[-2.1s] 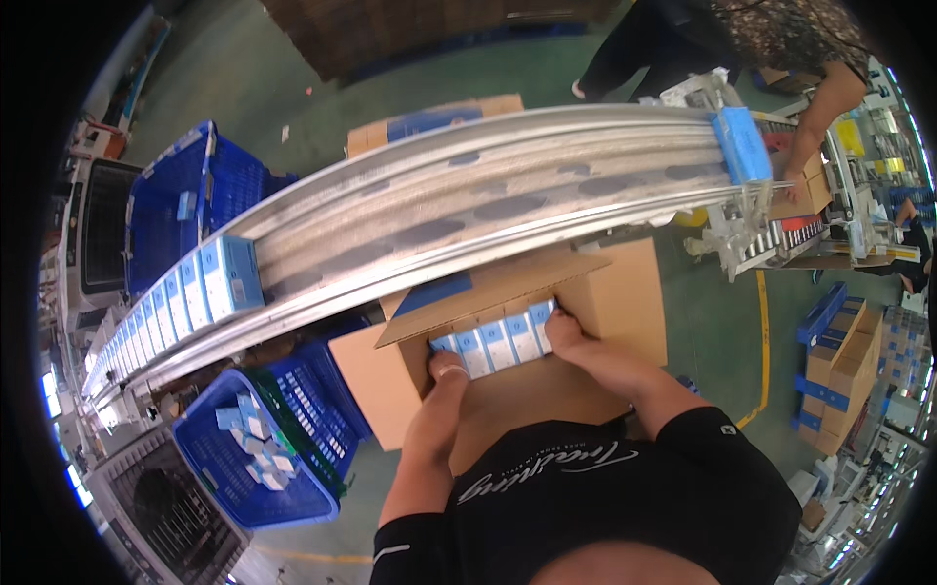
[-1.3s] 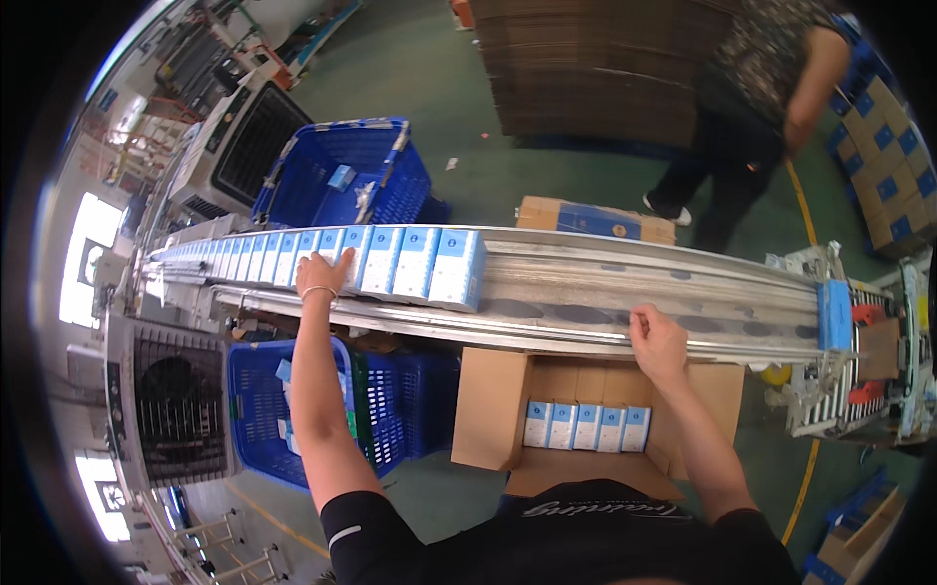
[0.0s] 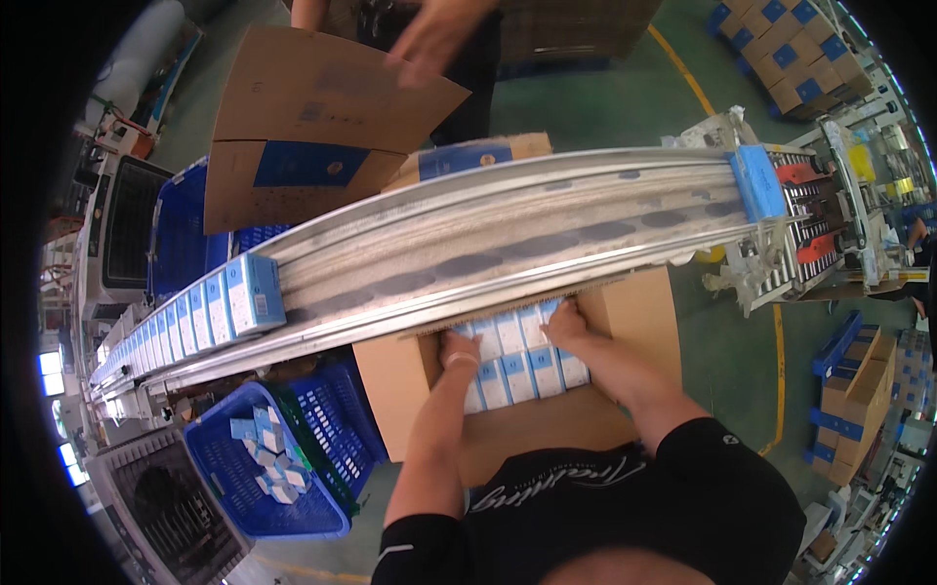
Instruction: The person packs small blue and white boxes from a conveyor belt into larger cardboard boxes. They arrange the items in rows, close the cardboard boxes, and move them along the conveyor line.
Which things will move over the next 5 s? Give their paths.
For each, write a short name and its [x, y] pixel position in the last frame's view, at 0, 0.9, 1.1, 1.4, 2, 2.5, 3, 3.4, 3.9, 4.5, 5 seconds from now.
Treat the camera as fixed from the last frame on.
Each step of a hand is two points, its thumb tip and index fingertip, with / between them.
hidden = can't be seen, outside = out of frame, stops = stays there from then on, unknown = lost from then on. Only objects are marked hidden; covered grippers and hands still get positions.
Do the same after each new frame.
row of five blue and white boxes: [223, 306] [278, 271] [322, 252] [425, 217] [517, 384] [523, 393] stops
row of five blue and white boxes: hidden hidden hidden [190, 337] [190, 337] [190, 337] [256, 286] [400, 236] [518, 350] [515, 335] [513, 336]
left hand: [481, 337]/[454, 336] [225, 297]/[207, 316] [271, 279]/[256, 287] [368, 242]/[327, 244] [470, 402]/[462, 400] [305, 323]/[289, 320] [224, 294]/[210, 306] [359, 246]/[323, 243] [477, 363]/[432, 350] [497, 373]/[482, 340] [364, 348]/[354, 343]
right hand: [546, 329]/[573, 306] [494, 257]/[498, 246] [489, 233]/[502, 215] [502, 212]/[533, 165] [579, 399]/[587, 353] [532, 330]/[527, 309] [503, 258]/[511, 249] [490, 232]/[503, 191] [567, 364]/[600, 320] [550, 358]/[551, 319] [443, 277]/[449, 260]

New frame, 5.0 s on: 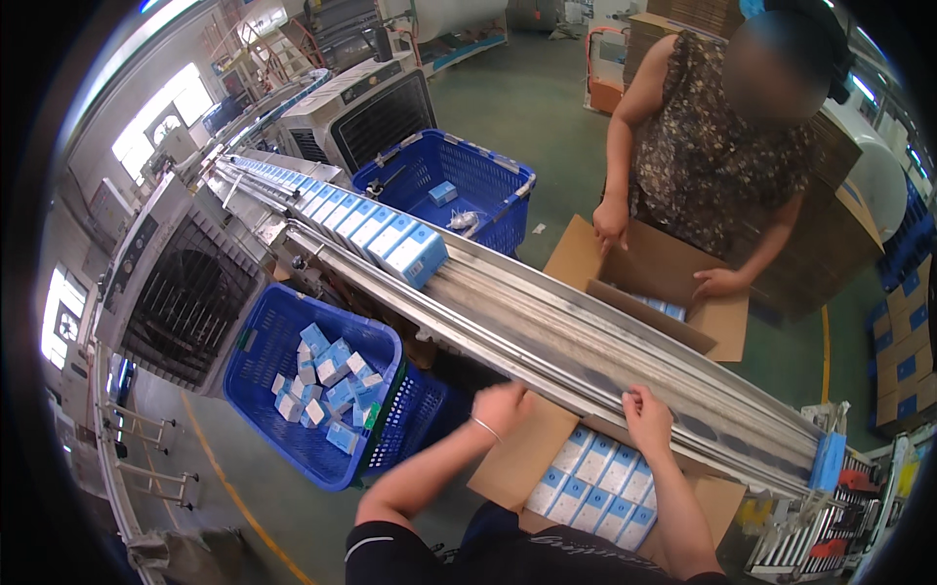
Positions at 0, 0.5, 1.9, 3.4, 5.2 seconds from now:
row of five blue and white boxes: [387, 237] [408, 249] [595, 521] [606, 513] hidden
row of five blue and white boxes: hidden hidden [375, 232] [639, 351] hidden
left hand: [528, 400]/[519, 391] [377, 228]/[349, 229] [573, 505]/[577, 474] [588, 346]/[555, 310] [572, 466]/[584, 459]
right hand: [631, 399]/[638, 392] [644, 401]/[648, 401] [629, 556]/[652, 545] [669, 381]/[693, 372] [662, 503]/[680, 497]

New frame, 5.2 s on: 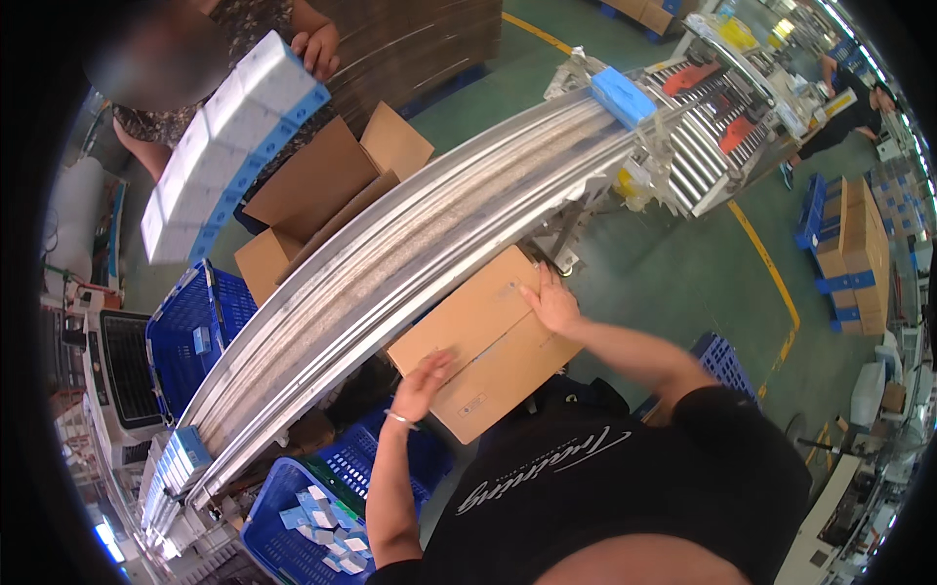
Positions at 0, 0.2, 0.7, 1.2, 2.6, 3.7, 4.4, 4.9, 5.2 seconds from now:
brown cardboard carton: [488, 345] [508, 340] [651, 287] [714, 178] [713, 102] hidden hidden hidden hidden
brown cardboard carton with blue label: hidden hidden hidden hidden [761, 514] [430, 427] [450, 360] [478, 364] [502, 355]
left hand: [438, 373]/[439, 355] [406, 398]/[407, 399] [556, 273]/[566, 283] [664, 201]/[671, 205] [709, 428]/[716, 452] outside [473, 412]/[459, 404] [504, 405]/[476, 409] [440, 311]/[412, 280]
right hand: [531, 297]/[540, 273] [561, 274]/[568, 270] [714, 264]/[710, 280] [733, 134]/[739, 128] [690, 163]/[682, 157] [567, 216]/[518, 160] [467, 336]/[423, 281] [502, 277]/[534, 255] [510, 326]/[505, 280]

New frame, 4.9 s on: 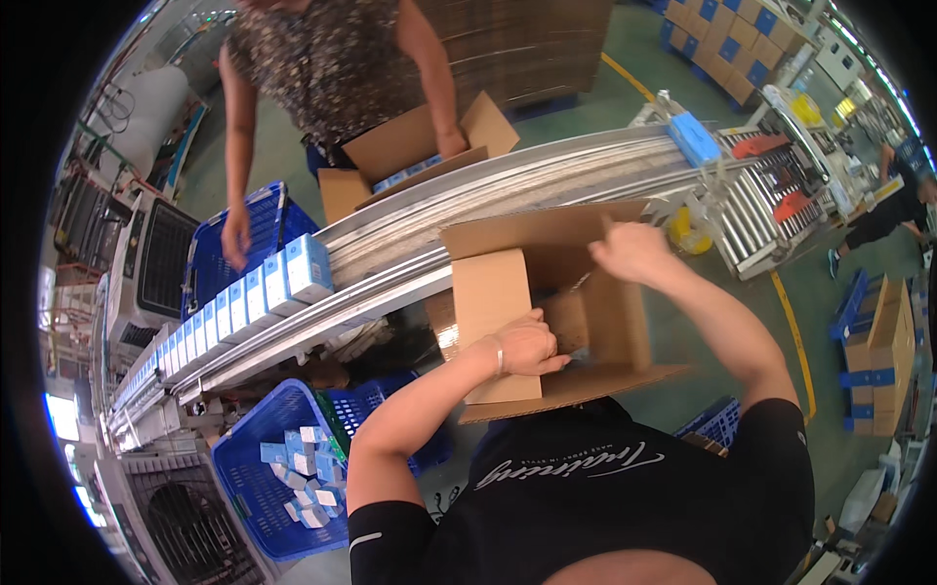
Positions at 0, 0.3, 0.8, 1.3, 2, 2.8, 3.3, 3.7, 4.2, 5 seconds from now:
brown cardboard carton with blue label: [553, 314] [575, 312] [573, 302] [448, 371] [526, 314] [531, 326] [516, 322] [479, 306] [479, 306] [514, 315]
left hand: [563, 362]/[534, 363] [529, 264]/[515, 229] [504, 275]/[500, 268] [370, 411]/[372, 410] [455, 325]/[437, 309] [467, 333]/[450, 324] [448, 306]/[434, 287] [734, 309]/[753, 211] [816, 302]/[798, 237] [478, 425]/[474, 432]
right hand: [591, 246]/[616, 239] [582, 298]/[584, 261] [619, 278]/[616, 232] [547, 349]/[537, 336] [551, 315]/[554, 274] [590, 284]/[588, 260] [596, 281]/[598, 253] [591, 281]/[596, 255] [583, 276]/[587, 250] [584, 285]/[593, 258]

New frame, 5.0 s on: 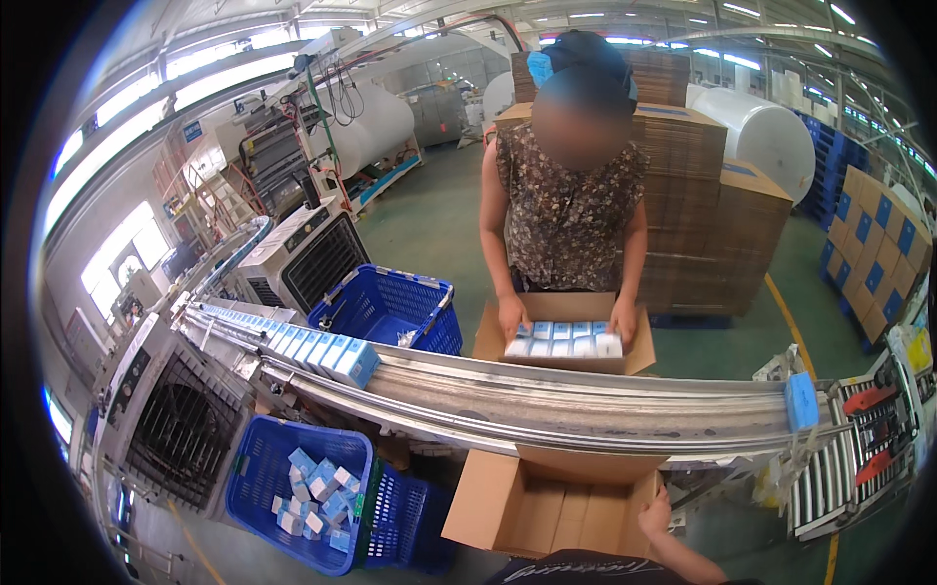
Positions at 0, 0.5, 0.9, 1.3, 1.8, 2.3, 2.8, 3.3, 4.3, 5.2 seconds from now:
row of five blue and white boxes: [337, 355] [337, 355] [337, 355] [337, 355] [337, 355] [337, 355] [430, 380] [547, 389] [567, 549] [549, 548]
left hand: [483, 567]/[476, 570] [494, 569]/[486, 573] [519, 505]/[510, 508] [545, 492]/[537, 493] [539, 494]/[533, 496] [455, 554]/[451, 555] [394, 367]/[364, 366] [513, 388]/[478, 381] [548, 565]/[538, 558] [400, 374]/[375, 362]
right hand: [643, 506]/[663, 486] outside outside outside outside outside [592, 428]/[597, 420] [591, 393]/[618, 387] [601, 556]/[612, 533] [575, 419]/[582, 416]

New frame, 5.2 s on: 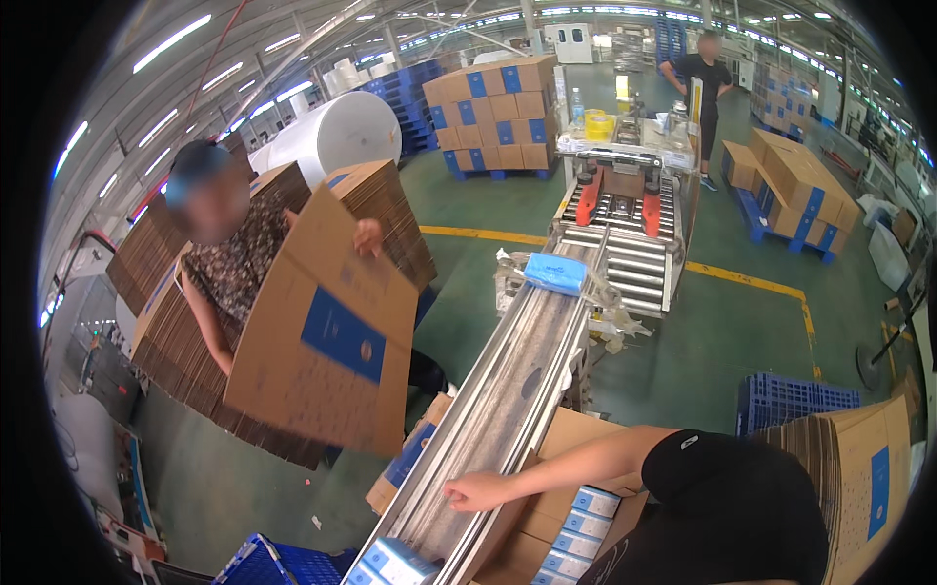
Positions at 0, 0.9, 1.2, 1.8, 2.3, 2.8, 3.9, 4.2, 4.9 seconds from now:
row of five blue and white boxes: hidden outside outside outside [388, 547] [574, 563] [581, 574] stops
row of five blue and white boxes: hidden hidden hidden hidden outside outside outside outside [540, 559]
left hand: outside [534, 565]/outside [526, 570]/[515, 567] outside [381, 583]/outside outside outside outside outside
right hand: [452, 507]/[452, 496] [567, 518]/[560, 476] [568, 512]/[549, 503] [446, 537]/[441, 526] [414, 519]/[417, 475] [614, 518]/[594, 494] [464, 528]/[463, 519] [440, 533]/[437, 513] [583, 522]/[566, 482]

